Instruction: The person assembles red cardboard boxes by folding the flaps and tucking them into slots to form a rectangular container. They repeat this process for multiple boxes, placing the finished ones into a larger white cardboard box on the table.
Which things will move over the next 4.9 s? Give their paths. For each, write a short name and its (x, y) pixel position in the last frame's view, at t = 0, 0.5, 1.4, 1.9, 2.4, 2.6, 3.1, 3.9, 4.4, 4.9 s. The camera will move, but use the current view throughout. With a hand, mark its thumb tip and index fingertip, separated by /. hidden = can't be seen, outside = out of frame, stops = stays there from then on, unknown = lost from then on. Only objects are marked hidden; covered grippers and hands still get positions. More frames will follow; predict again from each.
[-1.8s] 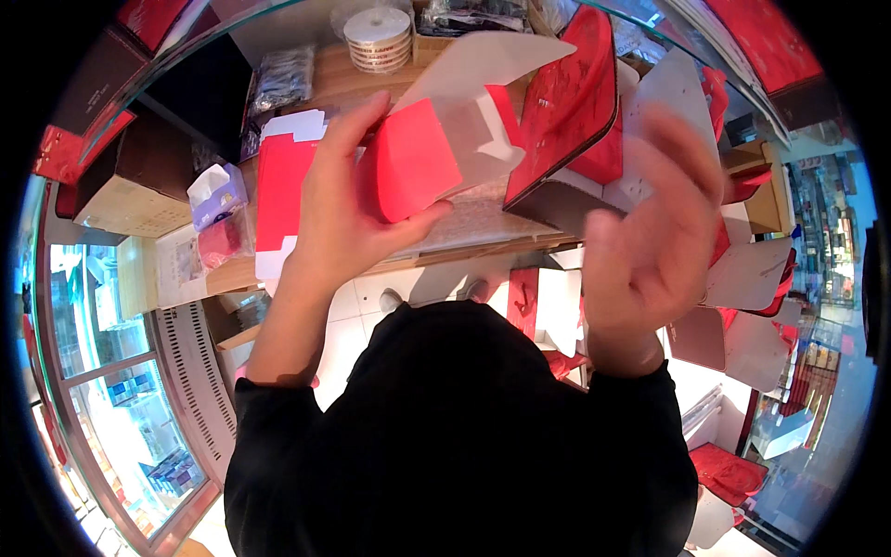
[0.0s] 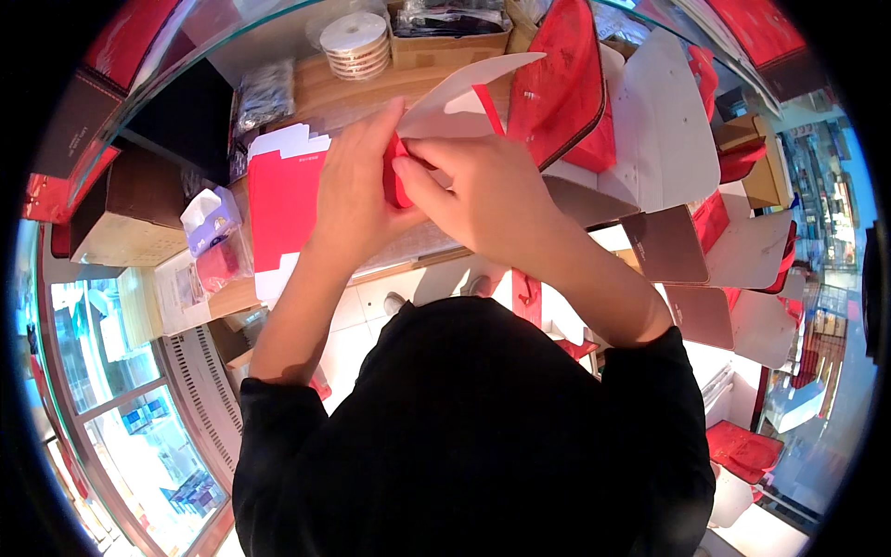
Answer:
small red patterned box: (445, 123) (454, 119) (431, 197) (431, 203) (433, 186) (434, 188) (436, 198) (437, 200) (448, 156) (436, 167)
left hand: (427, 183)/(402, 97) (428, 167)/(406, 95) (398, 199)/(373, 137) (384, 185)/(362, 135) (402, 196)/(373, 143) (412, 204)/(384, 144) (423, 196)/(398, 126) (421, 179)/(395, 107) (451, 215)/(403, 92) (443, 226)/(414, 109)
right hand: (404, 170)/(421, 172) (417, 154)/(435, 163) (481, 189)/(492, 118) (472, 192)/(489, 135) (478, 208)/(490, 144) (482, 196)/(478, 138) (474, 208)/(454, 148) (471, 205)/(449, 138) (464, 129)/(465, 72) (451, 153)/(461, 93)

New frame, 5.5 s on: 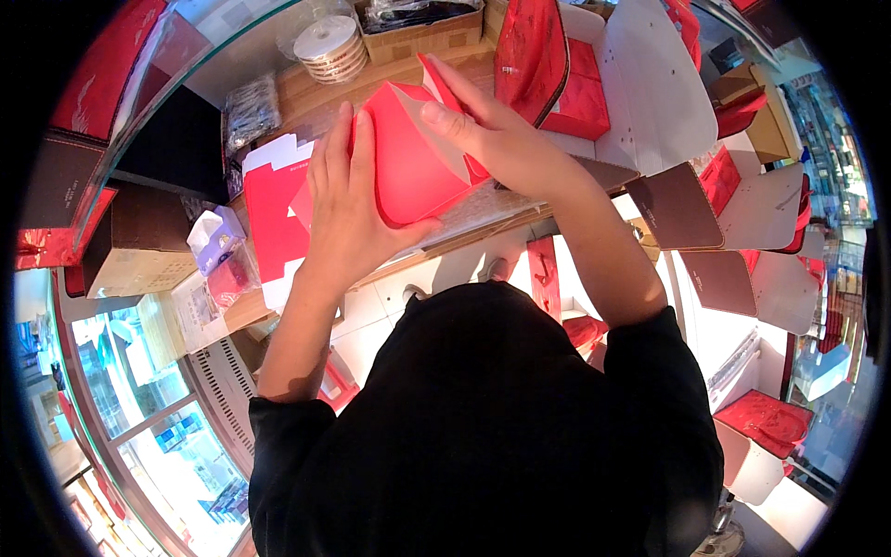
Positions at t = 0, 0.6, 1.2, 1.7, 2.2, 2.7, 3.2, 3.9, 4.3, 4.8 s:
small red patterned box: (409, 160) (406, 166) (411, 164) (421, 165) (418, 162) (413, 142) (392, 131) (423, 191) (373, 164) (407, 136)
left hand: (427, 219)/(367, 111) (425, 224)/(366, 118) (435, 221)/(377, 115) (439, 219)/(390, 112) (426, 206)/(394, 104) (437, 200)/(380, 96) (429, 171)/(340, 86) (384, 164)/(382, 104) (270, 189)/(273, 169) (375, 233)/(355, 202)
right hand: (423, 109)/(430, 66) (420, 120)/(419, 58) (432, 135)/(420, 69) (435, 107)/(415, 64) (422, 126)/(400, 72) (409, 156)/(382, 63) (432, 143)/(419, 71) (439, 134)/(399, 107) (528, 176)/(516, 155) (416, 162)/(417, 129)

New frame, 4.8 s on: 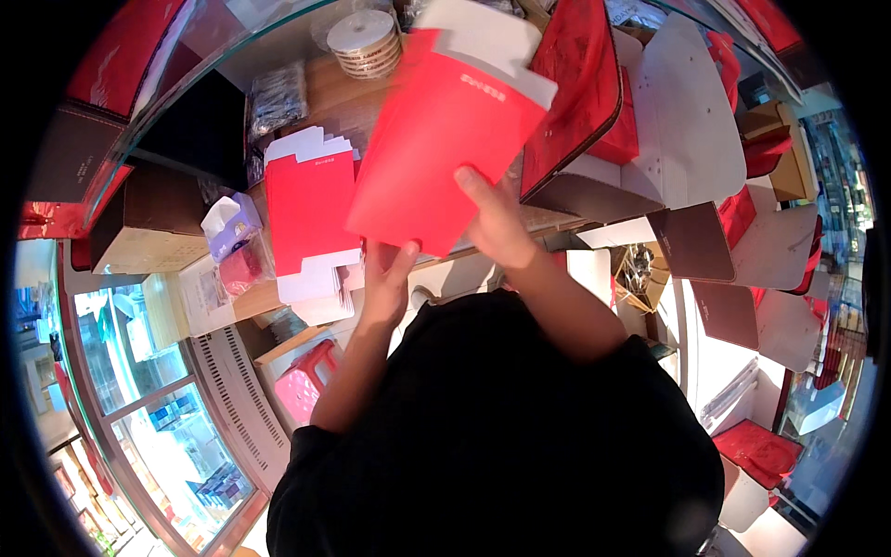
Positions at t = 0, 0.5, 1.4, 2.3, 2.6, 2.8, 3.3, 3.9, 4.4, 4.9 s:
small red patterned box: (445, 146) (419, 188) (429, 195) (432, 220) (433, 234) (432, 238) (431, 245) (437, 240) (442, 231) (446, 215)
left hand: (403, 240)/(384, 205) (397, 197)/(332, 137) (399, 206)/(358, 162) (399, 228)/(342, 146) (408, 233)/(377, 168) (400, 236)/(374, 171) (396, 240)/(370, 176) (403, 241)/(345, 171) (404, 226)/(391, 177) (423, 217)/(390, 146)
right hand: (455, 175)/(456, 140) (465, 226)/(453, 140) (462, 210)/(517, 89) (475, 234)/(477, 145) (479, 231)/(479, 178) (483, 231)/(482, 186) (485, 243)/(476, 193) (486, 229)/(495, 153) (487, 251)/(480, 193) (477, 221)/(459, 148)

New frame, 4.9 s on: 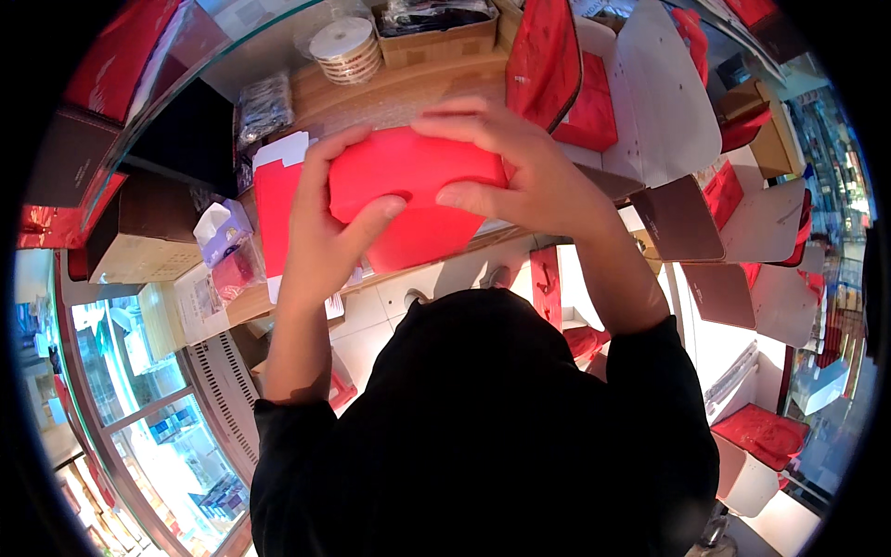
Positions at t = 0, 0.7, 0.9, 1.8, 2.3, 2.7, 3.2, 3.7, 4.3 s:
small red patterned box: (418, 195) (422, 209) (423, 210) (427, 161) (427, 163) (433, 163) (441, 162) (433, 150) (426, 178)
left hand: (396, 198)/(362, 134) (387, 190)/(362, 135) (389, 192)/(379, 146) (444, 228)/(396, 110) (440, 226)/(400, 112) (445, 227)/(408, 110) (451, 220)/(417, 112) (458, 200)/(398, 100) (403, 151)/(367, 76)
right hand: (448, 199)/(425, 129) (450, 189)/(435, 134) (452, 184)/(436, 146) (455, 118)/(452, 63) (449, 137)/(446, 72) (459, 114)/(441, 74) (455, 112)/(443, 81) (439, 134)/(428, 59) (450, 179)/(417, 101)

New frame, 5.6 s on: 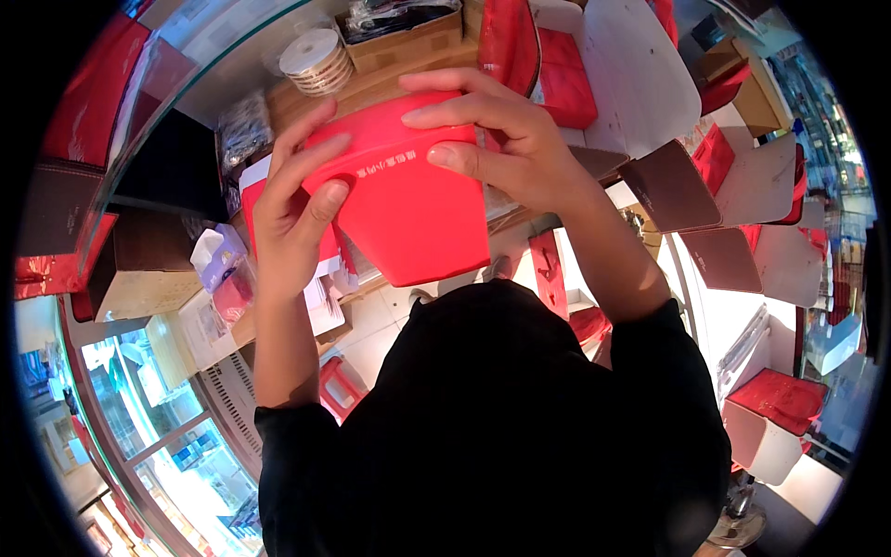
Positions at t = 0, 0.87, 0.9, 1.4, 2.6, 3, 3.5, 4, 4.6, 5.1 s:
small red patterned box: (406, 188) (389, 151) (375, 144) (434, 184) (649, 84) (669, 69) (571, 67) (584, 58) (555, 43) (552, 96)
large gift carton with white interior and red handles: (568, 86) (568, 86) (568, 86) (568, 86) (568, 86) (568, 86) (568, 128) (574, 122) (558, 111) (572, 108)
left hand: (341, 176)/(343, 135) (446, 273)/(466, 275) (451, 281)/(472, 284) (363, 228)/(318, 157) outside (564, 46)/(570, 29) (501, 54)/(501, 50) (450, 62)/(465, 56) (419, 75)/(435, 66) (430, 70)/(443, 64)
right hand: (439, 158)/(413, 126) (499, 146)/(470, 118) (495, 143)/(472, 117) (565, 183)/(561, 111) (692, 139)/(755, 96) (751, 65)/(744, 34) (579, 72)/(591, 35) (599, 61)/(603, 17) (583, 80)/(586, 21) (563, 112)/(540, 62)

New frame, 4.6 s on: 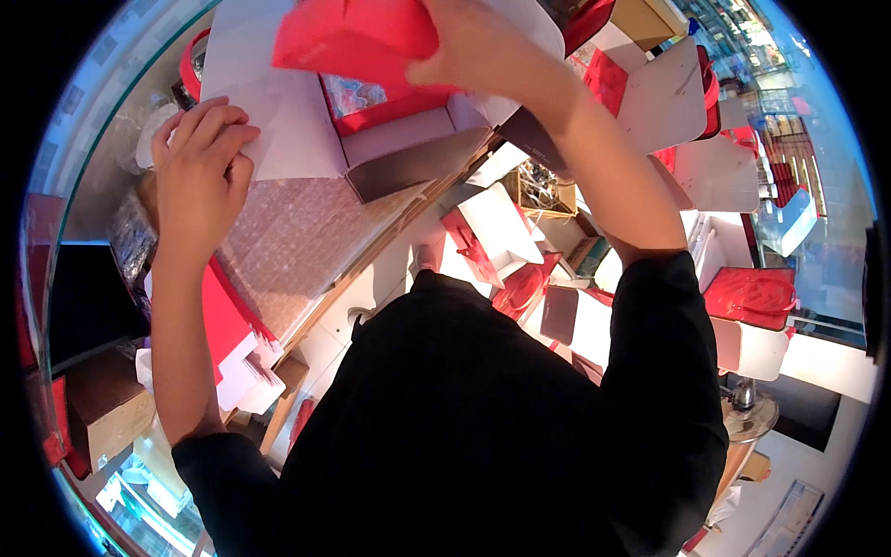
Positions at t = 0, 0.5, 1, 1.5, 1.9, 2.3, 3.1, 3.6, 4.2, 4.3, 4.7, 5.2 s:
small red patterned box: (362, 42) (389, 95) (389, 117) (393, 122) (391, 125) (403, 126) (396, 131) stops
large gift carton with white interior and red handles: (397, 111) (412, 104) (400, 93) (402, 92) (404, 92) (401, 89) (391, 85) (396, 85) (389, 86) (385, 87) (381, 86) (381, 79)
left hand: (228, 151)/(242, 132) (235, 143)/(245, 129) (237, 142)/(250, 126) (240, 139)/(251, 129) (243, 139)/(253, 128) (249, 137)/(260, 127) (255, 137)/(263, 128) (255, 139)/(266, 127) (259, 136)/(269, 125) (257, 139)/(266, 127) (255, 140)/(265, 129) (258, 135)/(272, 113)
right hand: (408, 70)/outside (407, 107)/(365, 63) (402, 145)/(366, 114) (396, 145)/(373, 108) (397, 153)/(371, 109) (358, 106)/(381, 91) (372, 115)/(381, 98) (369, 119)/(373, 83) (407, 163)/(374, 102) (404, 165)/(373, 106) (390, 164)/(394, 105) (384, 164)/(399, 94)

